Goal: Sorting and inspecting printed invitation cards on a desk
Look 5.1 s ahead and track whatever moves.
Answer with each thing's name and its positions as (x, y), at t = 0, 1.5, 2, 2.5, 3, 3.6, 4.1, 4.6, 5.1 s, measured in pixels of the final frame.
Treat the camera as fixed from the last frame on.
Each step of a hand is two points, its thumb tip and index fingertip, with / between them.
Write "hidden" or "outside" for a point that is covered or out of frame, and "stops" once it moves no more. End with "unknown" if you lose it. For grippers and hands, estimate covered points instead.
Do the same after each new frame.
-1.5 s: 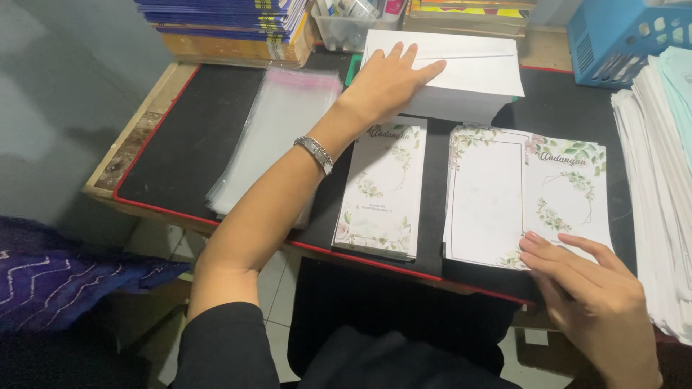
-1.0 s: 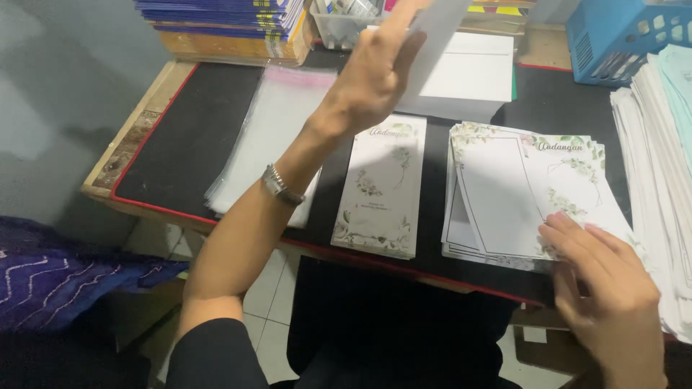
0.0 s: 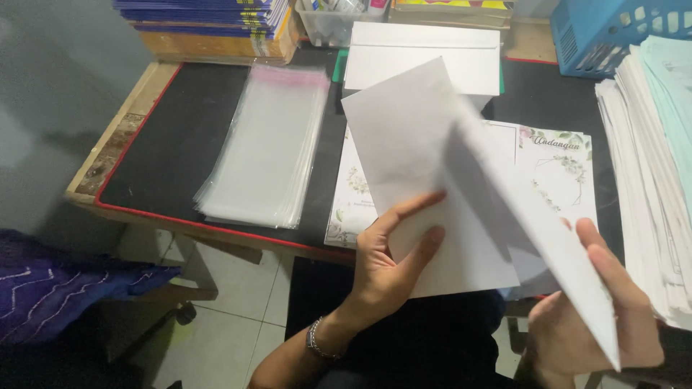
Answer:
white envelope: (427, 178) (413, 152) (410, 150) (427, 151) (428, 166) (370, 156) hidden hidden hidden
floral invitation card: (524, 232) (428, 180) (418, 178) (439, 191) (433, 187) (368, 164) (374, 180) stops
left hand: (439, 231)/(437, 199) (369, 196)/(399, 175) (385, 198)/(372, 160) (431, 233)/(369, 168) (418, 234)/(428, 230) (343, 178)/(333, 144) (349, 193)/(337, 163) (367, 201)/(346, 174) (353, 246)/(349, 201)
right hand: (576, 259)/(593, 250) (443, 286)/(466, 245) (440, 276)/(460, 241) (455, 284)/(462, 269) (426, 279)/(421, 250) (434, 244)/(427, 234) (407, 258)/(411, 244) (396, 252)/(401, 233) (395, 252)/(400, 234)

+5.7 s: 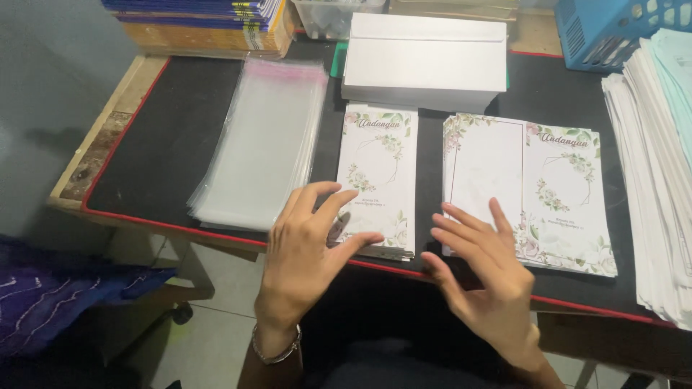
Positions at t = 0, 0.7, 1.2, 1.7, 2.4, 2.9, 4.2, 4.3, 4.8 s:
white envelope: (426, 52) (426, 52) (426, 52) (426, 52) (426, 52) (426, 52) (427, 51) (427, 52) (452, 30)
floral invitation card: (526, 191) (526, 191) (526, 191) (526, 191) (526, 191) (526, 191) (520, 187) (520, 185) (535, 179)
left hand: (381, 240)/(356, 195) (367, 205)/(367, 188) (368, 300)/(365, 283) (302, 294)/(303, 297) unknown
right hand: (427, 254)/(433, 236) (490, 231)/(490, 225) (482, 332)/(495, 337) (533, 351)/(548, 364) (651, 358)/(651, 364) unknown

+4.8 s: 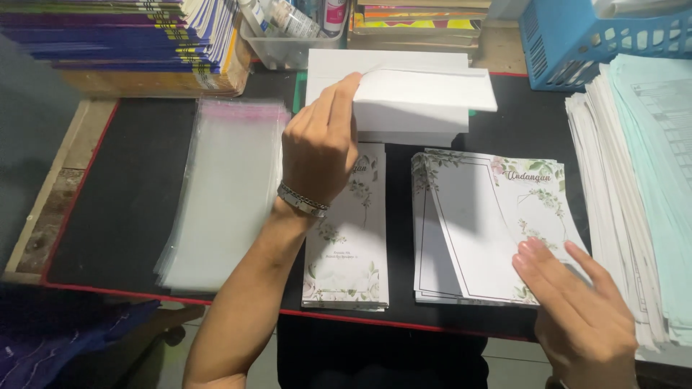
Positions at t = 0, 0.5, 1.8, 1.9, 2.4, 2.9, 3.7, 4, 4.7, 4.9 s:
white envelope: (411, 92) (391, 115) (380, 216) (382, 216) (385, 212) (374, 203) (400, 200) (392, 187) (531, 234) (510, 236)
floral invitation card: (508, 229) (605, 217) (387, 228) (389, 228) (388, 226) (380, 216) (406, 212) (396, 195) (500, 235) (489, 240)
left hand: (325, 109)/(354, 78) (364, 144)/(365, 117) (353, 245)/(366, 207) (355, 244)/(369, 205) (373, 249)/(376, 216) (368, 245)/(333, 191) (410, 268)/(351, 200) (394, 259)/(340, 196) (469, 372)/(472, 319) (467, 349)/(480, 326)
right hand: (562, 283)/(519, 263) (632, 304)/(640, 268) (418, 332)/(434, 264) (421, 330)/(434, 264) (416, 325)/(428, 270) (406, 324)/(434, 257) (428, 322)/(455, 270) (432, 314)/(455, 271) (477, 365)/(443, 283) (490, 301)/(462, 266)

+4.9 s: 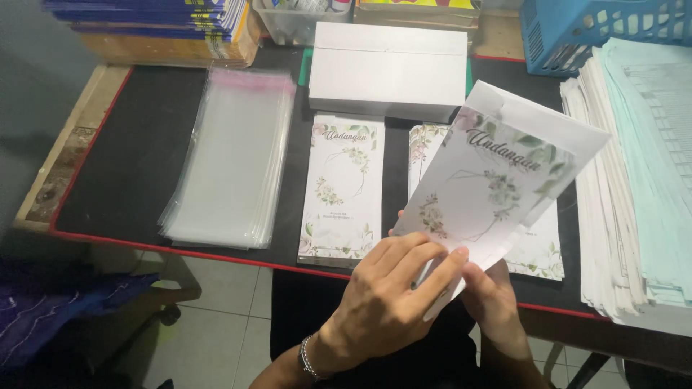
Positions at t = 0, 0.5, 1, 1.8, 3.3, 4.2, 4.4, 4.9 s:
white envelope: (500, 192) (433, 209) (349, 180) hidden hidden hidden hidden hidden
floral invitation card: (481, 203) (426, 222) (344, 185) (345, 194) stops
white envelope: (388, 64) (388, 64) (388, 64) (388, 64) (390, 64) (420, 27) (353, 118) (385, 187)
floral invitation card: (530, 243) (530, 243) (530, 243) (530, 243) (530, 243) (519, 207) (532, 194) (489, 216)
left hand: (451, 271)/(464, 251) (391, 275)/(395, 211) (325, 202)/(318, 171) (329, 202)/(325, 172) (358, 100)/(373, 68) (353, 67)/(342, 65) (343, 149)/(330, 157) (392, 228)/(371, 183)
right hand: (477, 248)/(453, 223) (443, 249)/(427, 231) (506, 228)/(498, 211) (523, 222)/(507, 218) (497, 279)/(487, 242) (536, 262)/(536, 254) (569, 248)/(566, 218) (527, 258)/(540, 237)

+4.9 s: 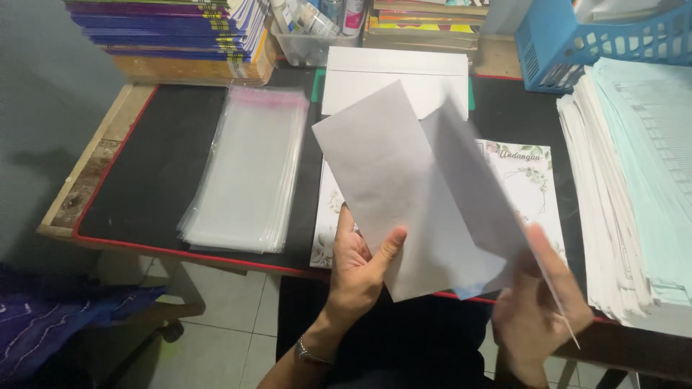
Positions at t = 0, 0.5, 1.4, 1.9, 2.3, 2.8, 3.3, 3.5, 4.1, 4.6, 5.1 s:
white envelope: (395, 189) (375, 201) (381, 198) (384, 185) (386, 188) (386, 184) (368, 191) (365, 194) (371, 197) (379, 195) (362, 187)
floral invitation card: (492, 211) (387, 233) (392, 214) (392, 198) (392, 201) (392, 199) (374, 206) (371, 209) (377, 212) (381, 209) (367, 201)
left hand: (401, 229)/(380, 189) (344, 221)/(333, 184) (355, 209)/(365, 179) (375, 214)/(338, 166) (370, 215)/(337, 162) (387, 223)/(338, 166) (326, 209)/(329, 220) (319, 211)/(322, 223) (327, 209)/(329, 220) (388, 223)/(348, 178) (382, 225)/(334, 185)
right hand: (529, 258)/(541, 237) (423, 328)/(434, 252) (415, 309)/(429, 252) (422, 295)/(459, 222) (417, 296)/(443, 224) (423, 294)/(451, 228) (416, 297)/(440, 246) (414, 296)/(436, 246) (418, 297)/(444, 249) (414, 311)/(444, 248) (413, 298)/(427, 269)

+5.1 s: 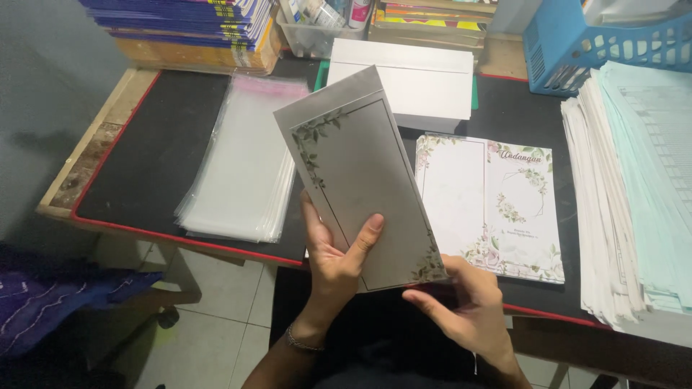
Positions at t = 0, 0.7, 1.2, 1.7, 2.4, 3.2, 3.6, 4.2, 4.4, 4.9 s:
white envelope: (359, 178) (381, 186) (345, 171) hidden hidden hidden hidden hidden hidden hidden
floral invitation card: (365, 194) (385, 196) (340, 176) (354, 191) (352, 199) stops
white envelope: (402, 78) (402, 78) (402, 78) (402, 78) (402, 78) (402, 78) (402, 78) (412, 79) (408, 82) (417, 74)
left hand: (379, 218)/(333, 176) (370, 231)/(384, 181) (328, 188)/(321, 165) (350, 210)/(340, 182) (348, 215)/(333, 185) (395, 129)/(392, 98) (385, 108)/(391, 72) (376, 96)/(390, 77) (357, 92)/(381, 85) (341, 62)/(362, 56)
right hand: (407, 293)/(422, 265) (418, 279)/(390, 263) (439, 251)/(436, 233) (435, 245)/(430, 229) (432, 249)/(427, 235) (495, 291)/(498, 239) (495, 286)/(490, 241) (505, 289)/(485, 246) (505, 289)/(482, 247) (504, 284)/(478, 250)

